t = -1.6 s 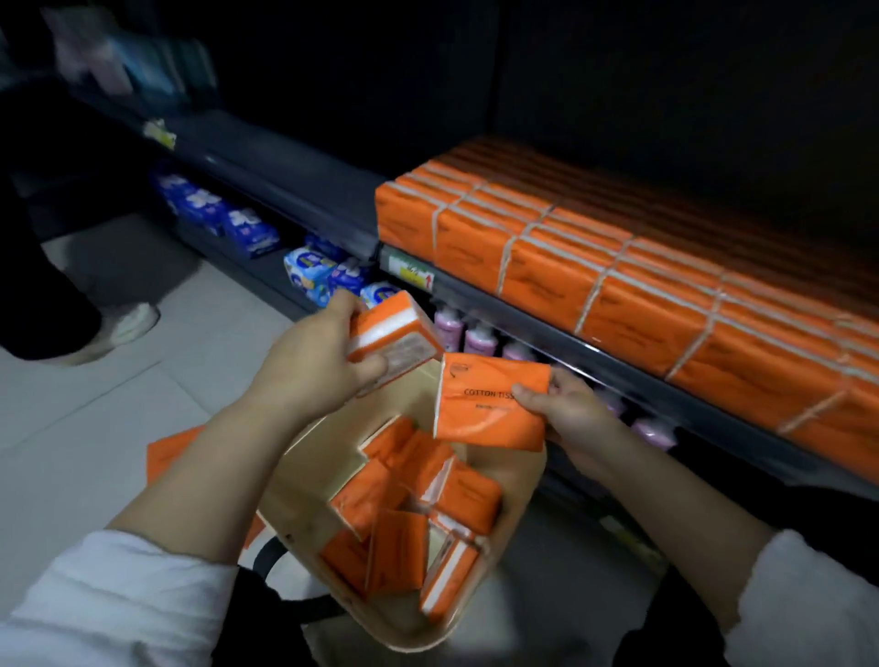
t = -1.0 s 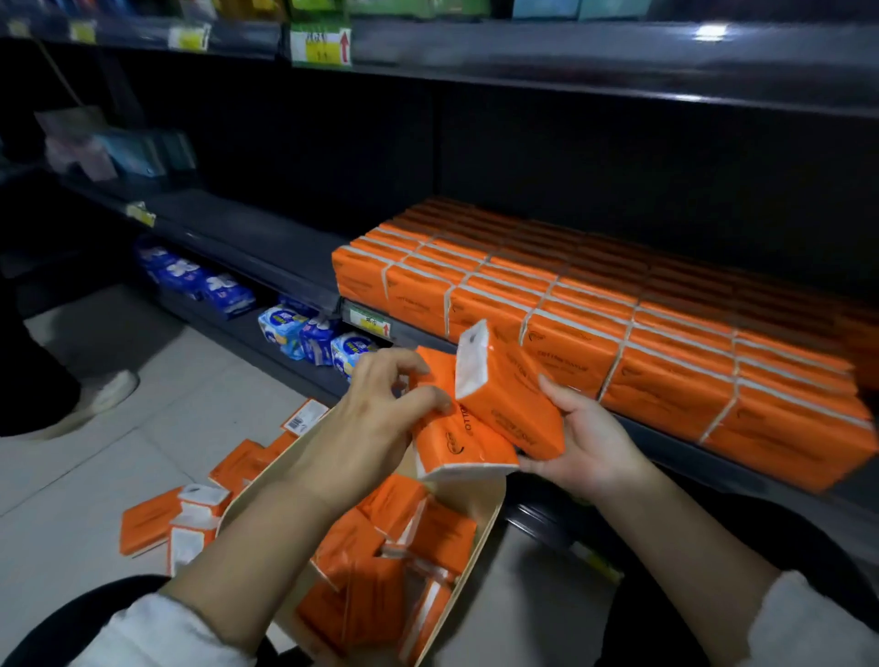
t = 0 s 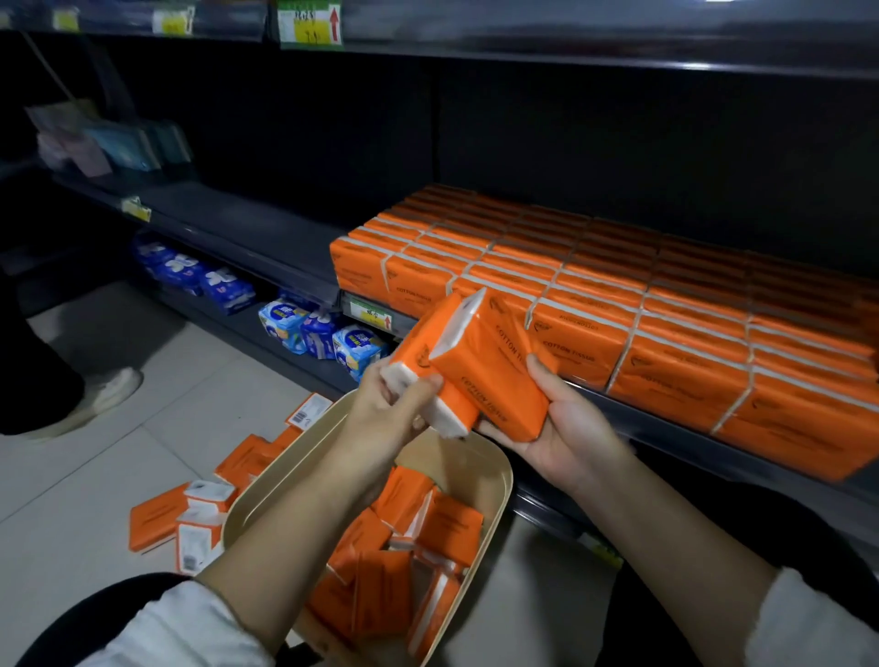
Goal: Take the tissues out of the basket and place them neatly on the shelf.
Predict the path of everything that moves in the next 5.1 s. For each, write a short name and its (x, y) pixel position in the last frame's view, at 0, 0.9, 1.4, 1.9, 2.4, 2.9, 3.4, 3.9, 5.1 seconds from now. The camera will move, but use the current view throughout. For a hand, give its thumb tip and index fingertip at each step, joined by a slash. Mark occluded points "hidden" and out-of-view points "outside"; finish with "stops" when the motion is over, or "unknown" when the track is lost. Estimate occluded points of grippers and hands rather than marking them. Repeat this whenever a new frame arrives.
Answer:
orange tissue pack: (492, 364) outside outside outside outside outside stops
orange tissue pack: (429, 371) (655, 372) outside (875, 306) outside (878, 304) outside outside outside
left hand: (441, 374)/(423, 369) (568, 363)/(587, 347) (776, 301)/(770, 305) (787, 287)/(759, 299) (779, 289)/(771, 302) (783, 288)/(768, 299) outside (821, 366)/(806, 335) (464, 412)/(459, 404)
right hand: (521, 356)/(506, 355) outside/(845, 337) outside outside outside outside outside outside (644, 397)/(640, 379)

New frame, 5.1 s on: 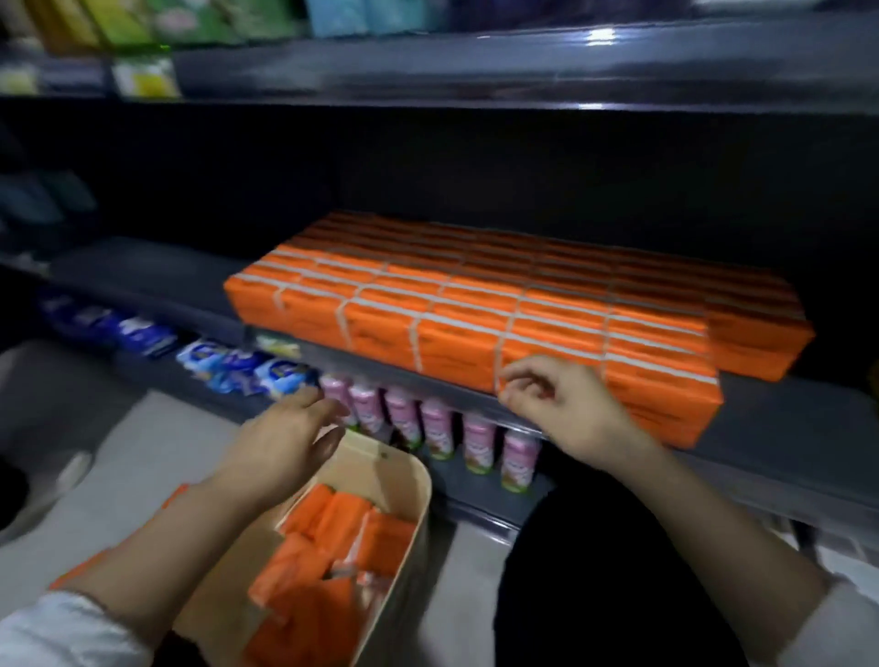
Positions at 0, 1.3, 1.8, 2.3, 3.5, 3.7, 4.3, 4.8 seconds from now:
orange tissue pack: (343, 525) (343, 525) (343, 525) (313, 562) (159, 510) (179, 486) (246, 427) (322, 384)
orange tissue pack: (291, 573) (291, 573) (291, 573) (291, 573) (291, 573) (294, 570) (298, 446) (387, 417)
left hand: (344, 434)/(344, 426) (223, 501)/(233, 478) (213, 511)/(224, 483) (223, 513)/(224, 480) (138, 487)/(106, 481) (149, 470)/(115, 460) (207, 427)/(182, 405) (277, 390)/(259, 352)
right hand: (499, 397)/(490, 381) (328, 507)/(331, 494) unknown

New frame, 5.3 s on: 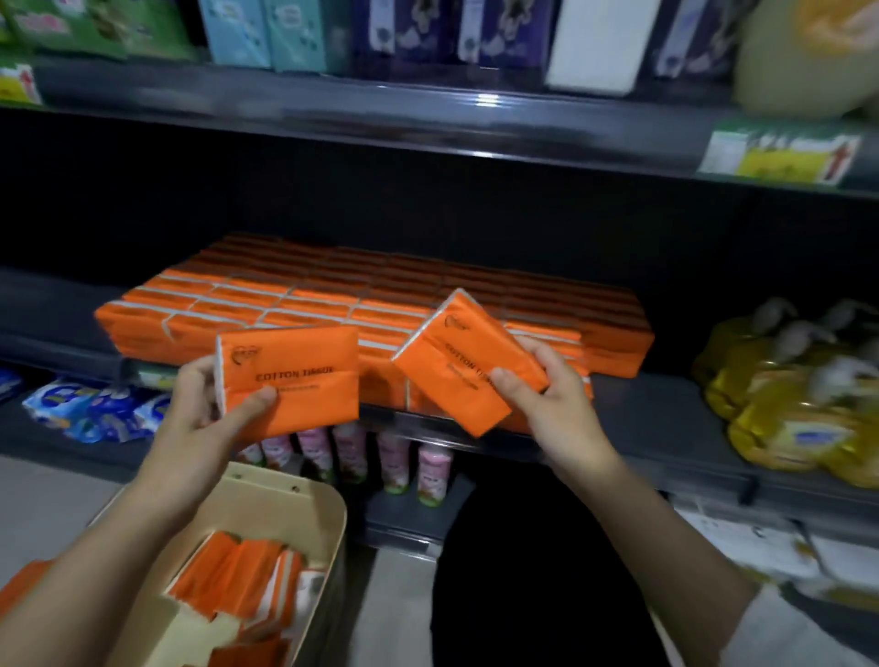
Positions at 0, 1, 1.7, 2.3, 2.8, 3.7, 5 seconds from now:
orange tissue pack: (288, 381) (538, 347) (562, 363) (673, 376) (626, 376) (614, 381) hidden
orange tissue pack: (470, 362) (620, 366) (621, 353) (620, 346) (620, 346) (620, 346) hidden
left hand: (272, 388)/(251, 358) (515, 348)/(506, 339) (542, 368)/(522, 342) (525, 402)/(530, 369) (521, 411)/(527, 374) (146, 479)/(148, 464) outside
right hand: (488, 372)/(494, 344) (633, 365)/(634, 345) (625, 330)/(622, 319) (706, 386)/(704, 369) (635, 383)/(669, 354) (383, 420)/(380, 399) (105, 554)/(97, 530)

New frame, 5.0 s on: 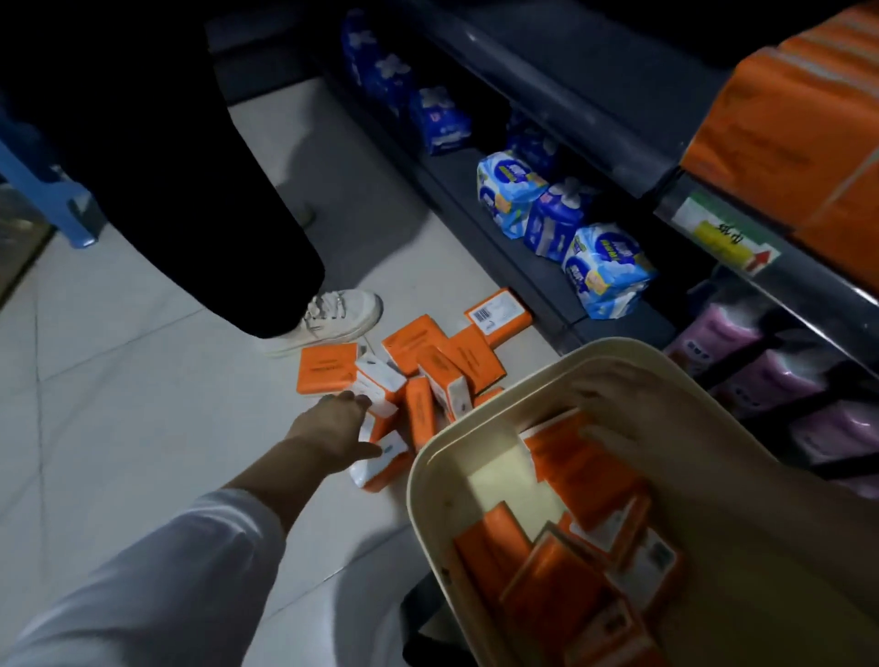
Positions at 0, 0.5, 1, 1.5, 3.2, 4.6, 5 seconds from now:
orange tissue pack: (595, 483) (595, 483) (595, 483) (577, 498) (524, 376) outside hidden
orange tissue pack: (556, 440) (556, 440) (556, 440) (556, 440) (572, 480) outside hidden
left hand: (382, 447)/(367, 397) (438, 406)/(422, 387) (519, 404)/(513, 388) (510, 395)/(495, 403) (526, 383)/(486, 354) outside unknown
right hand: (564, 428)/(556, 386) (596, 460)/(584, 425) (614, 457)/(598, 428) (559, 468)/(552, 424) (576, 475)/(606, 489) outside unknown

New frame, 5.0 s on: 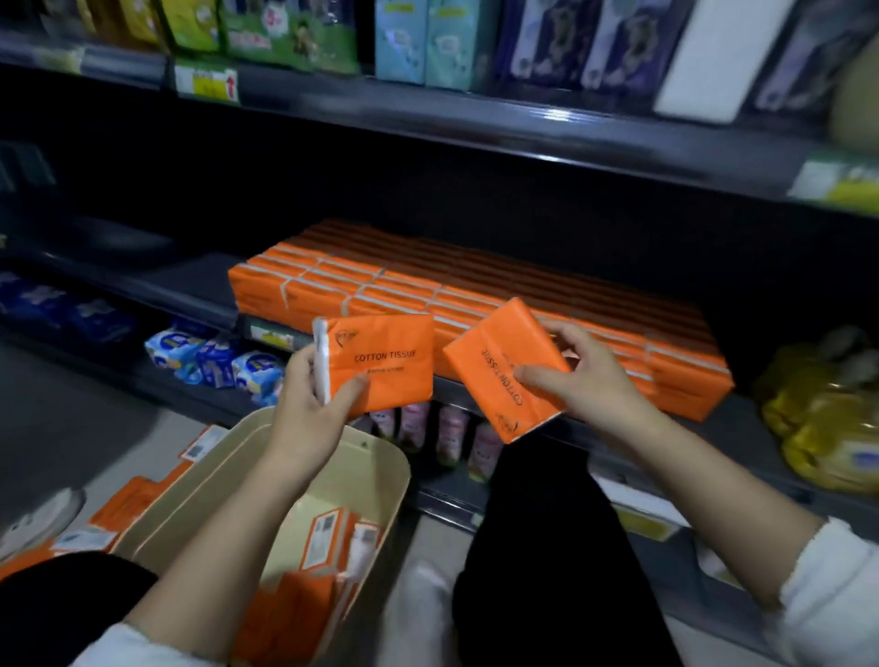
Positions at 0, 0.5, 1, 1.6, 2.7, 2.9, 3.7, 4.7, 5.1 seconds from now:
orange tissue pack: (374, 362) (524, 342) (576, 353) (609, 364) (629, 391) (627, 395) (616, 379) (620, 386) (665, 417)
orange tissue pack: (510, 369) (696, 404) (708, 398) (689, 390) (724, 407) (754, 400) (694, 385) (688, 397) (727, 381)
left hand: (362, 375)/(339, 344) (502, 351)/(487, 324) (555, 360)/(539, 333) (592, 373)/(572, 348) (612, 399)/(589, 371) (610, 405)/(588, 375) (606, 391)/(571, 362) (602, 396)/(582, 367) (656, 432)/(622, 384)
right hand: (511, 371)/(523, 322) (693, 415)/(711, 370) (714, 406)/(713, 368) (692, 381)/(711, 351) (736, 402)/(767, 374) (740, 384)/(744, 352) (694, 386)/(719, 350) (680, 391)/(700, 355) (673, 421)/(675, 392)

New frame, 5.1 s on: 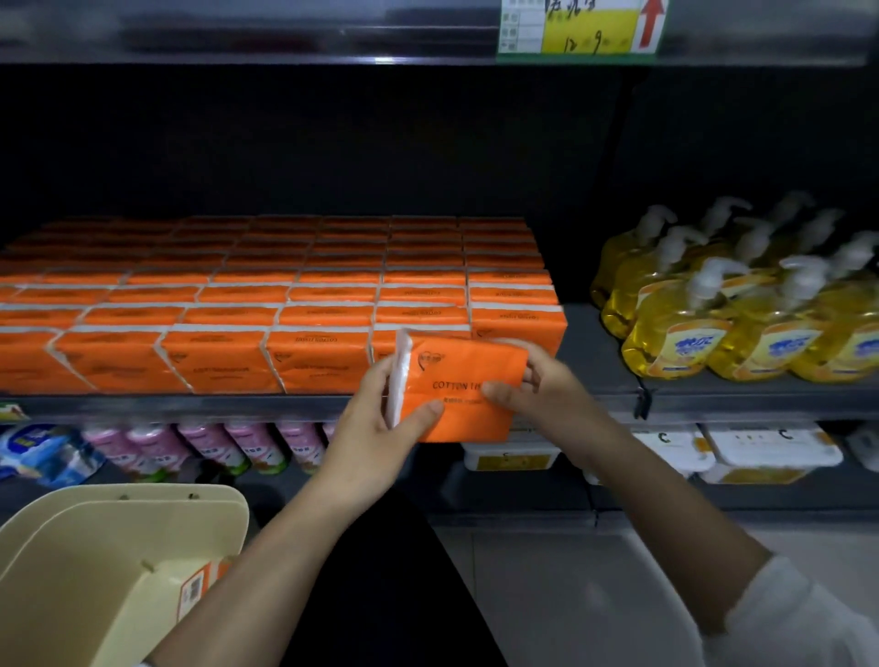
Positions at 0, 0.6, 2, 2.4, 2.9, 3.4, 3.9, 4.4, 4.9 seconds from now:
orange tissue pack: (459, 388) (524, 349) (445, 393) hidden hidden hidden hidden hidden hidden
orange tissue pack: hidden hidden (195, 610) (195, 610) (195, 610) (162, 616) outside outside outside
orange tissue pack: hidden hidden outside outside outside outside outside outside (107, 630)
left hand: (457, 406)/(421, 352) (396, 384)/(399, 331) outside outside outside outside outside outside outside
right hand: (481, 382)/(483, 342) (538, 351)/(563, 318) (168, 538)/(186, 480) (112, 569)/(138, 523) (161, 595)/(184, 596) (161, 615)/(172, 604) outside outside (111, 612)/(115, 608)

